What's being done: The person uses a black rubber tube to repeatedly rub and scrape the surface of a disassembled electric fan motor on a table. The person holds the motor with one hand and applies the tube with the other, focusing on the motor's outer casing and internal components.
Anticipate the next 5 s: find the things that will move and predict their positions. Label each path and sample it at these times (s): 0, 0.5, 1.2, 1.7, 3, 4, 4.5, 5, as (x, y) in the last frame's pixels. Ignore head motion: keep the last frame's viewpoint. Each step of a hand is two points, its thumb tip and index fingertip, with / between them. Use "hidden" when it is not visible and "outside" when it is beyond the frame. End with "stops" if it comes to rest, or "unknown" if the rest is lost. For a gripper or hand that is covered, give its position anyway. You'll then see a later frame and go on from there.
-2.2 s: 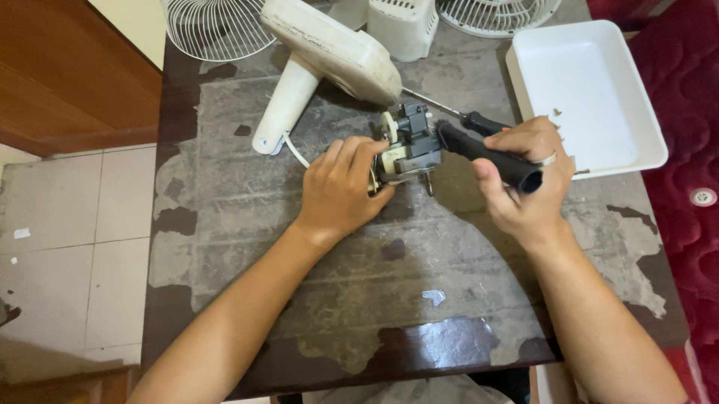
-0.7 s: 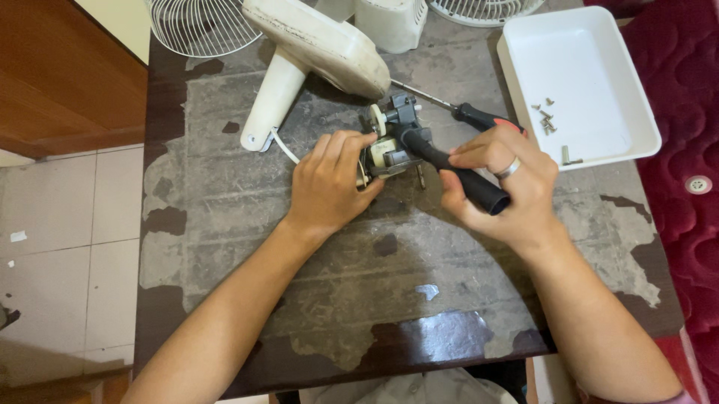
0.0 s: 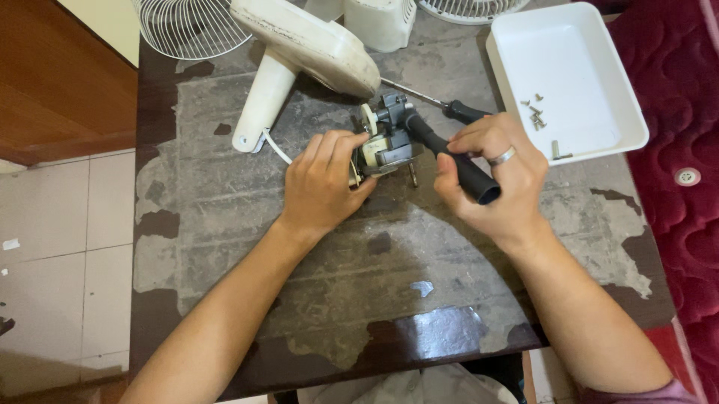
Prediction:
black rubber tube nozzle: (452, 156) (440, 164) (430, 166) (442, 151) (418, 165) (426, 152) (471, 136) (453, 146)
right hand: (443, 158)/(457, 152) (437, 162)/(449, 155) (428, 173)/(444, 156) (438, 155)/(480, 122) (404, 176)/(422, 149) (427, 158)/(443, 137) (476, 131)/(485, 122) (452, 146)/(465, 131)

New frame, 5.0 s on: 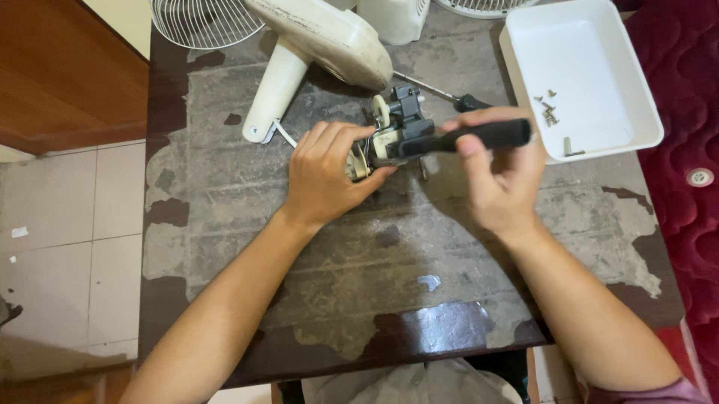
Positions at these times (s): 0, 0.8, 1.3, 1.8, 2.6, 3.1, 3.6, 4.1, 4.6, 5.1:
black rubber tube nozzle: (464, 139) (503, 117) (500, 124) (476, 131) (461, 140) (438, 153) (448, 148) (427, 158) (419, 166) (417, 169)
right hand: (462, 139)/(476, 123) (515, 100)/(516, 104) (505, 112)/(510, 112) (486, 125)/(493, 116) (461, 139)/(472, 124) (435, 159)/(451, 137) (434, 157)/(454, 134) (414, 171)/(431, 146) (406, 181)/(421, 156) (401, 184)/(417, 158)

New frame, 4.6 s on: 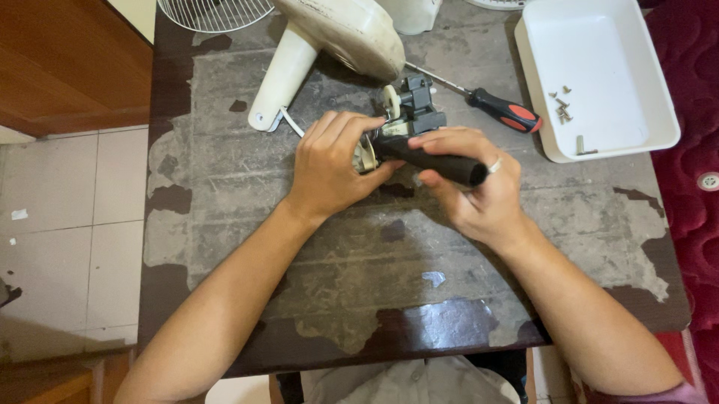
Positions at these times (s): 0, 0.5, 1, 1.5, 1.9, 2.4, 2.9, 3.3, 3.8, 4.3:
black rubber tube nozzle: (431, 158) (429, 161) (429, 160) (429, 158) (448, 138) (442, 148) (444, 149) (492, 131) (493, 132) (514, 119)
right hand: (417, 173)/(434, 148) (411, 176)/(429, 149) (412, 174)/(430, 151) (414, 171)/(433, 146) (439, 147)/(460, 125) (430, 157)/(453, 132) (427, 163)/(452, 136) (490, 130)/(506, 115) (492, 131)/(505, 117) (519, 114)/(528, 107)

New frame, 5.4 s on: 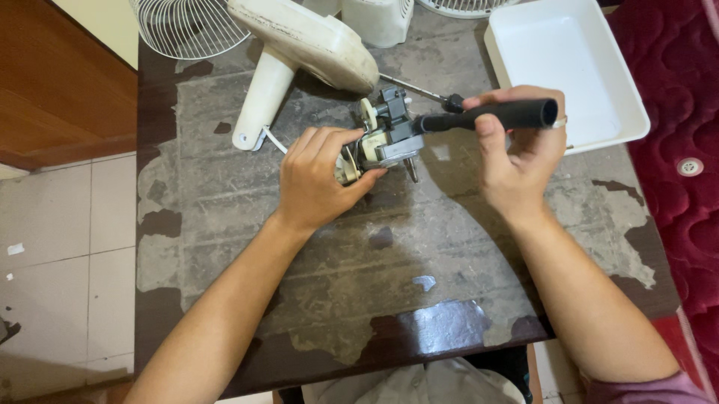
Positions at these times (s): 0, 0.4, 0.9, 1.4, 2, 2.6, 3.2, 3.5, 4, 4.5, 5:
black rubber tube nozzle: (486, 118) (470, 128) (449, 157) (463, 150) (453, 136) (447, 154) (478, 129) (477, 138) (437, 158) (415, 163) (447, 152)
right hand: (480, 118)/(501, 105) (462, 131)/(488, 120) (443, 158)/(465, 149) (458, 152)/(470, 134) (455, 150)/(467, 133) (445, 155)/(457, 145) (480, 132)/(490, 123) (481, 137)/(487, 128) (437, 160)/(445, 147) (415, 172)/(422, 154) (447, 155)/(453, 142)

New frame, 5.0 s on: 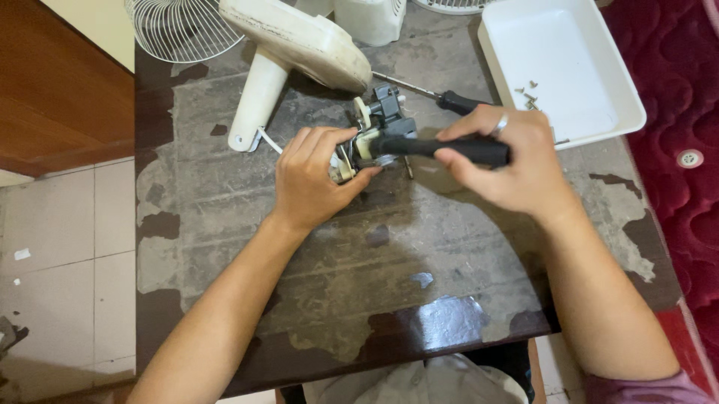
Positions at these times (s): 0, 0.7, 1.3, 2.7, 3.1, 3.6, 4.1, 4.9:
black rubber tube nozzle: (443, 148) (475, 130) (475, 132) (409, 150) (409, 144) (408, 144) (405, 151) (472, 113)
right hand: (442, 151)/(449, 138) (479, 131)/(489, 119) (476, 134)/(489, 127) (400, 169)/(419, 139) (399, 153)/(421, 132) (396, 153)/(418, 130) (394, 159)/(415, 135) (486, 113)/(496, 96)

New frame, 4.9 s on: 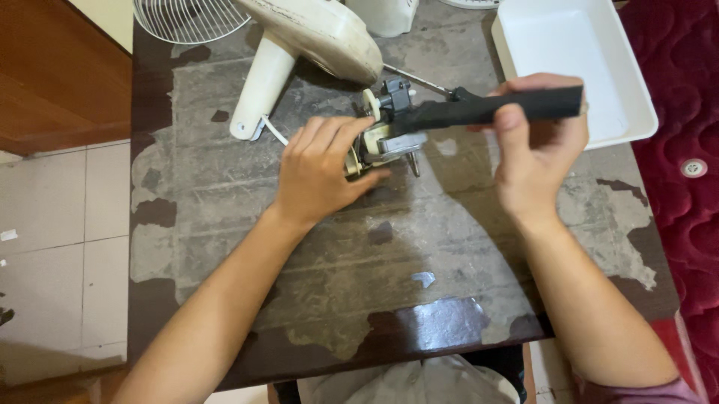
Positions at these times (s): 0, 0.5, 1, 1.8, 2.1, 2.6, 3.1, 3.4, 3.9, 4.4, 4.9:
black rubber tube nozzle: (489, 110) (502, 108) (467, 126) (448, 134) (482, 122) (487, 104) (492, 112) (494, 120) (493, 107) (487, 110) (497, 107)
electric fan motor: (381, 138) (385, 159) (374, 146) (372, 133) (380, 141) (378, 132) (384, 137) stops
left hand: (382, 173)/(367, 121) (382, 161)/(363, 148) (368, 143)/(357, 131) (380, 169)/(349, 110) (379, 171)/(359, 121) (374, 162)/(348, 114) (375, 166)/(361, 116) (376, 163)/(361, 117) (378, 164)/(363, 117) stops
right hand: (505, 111)/(514, 94) (532, 87)/(527, 94) (466, 133)/(485, 112) (430, 142)/(435, 128) (462, 133)/(483, 107) (473, 122)/(497, 95) (483, 127)/(500, 104) (488, 128)/(505, 111) (483, 119)/(503, 87) (468, 125)/(489, 94) (487, 123)/(506, 100)

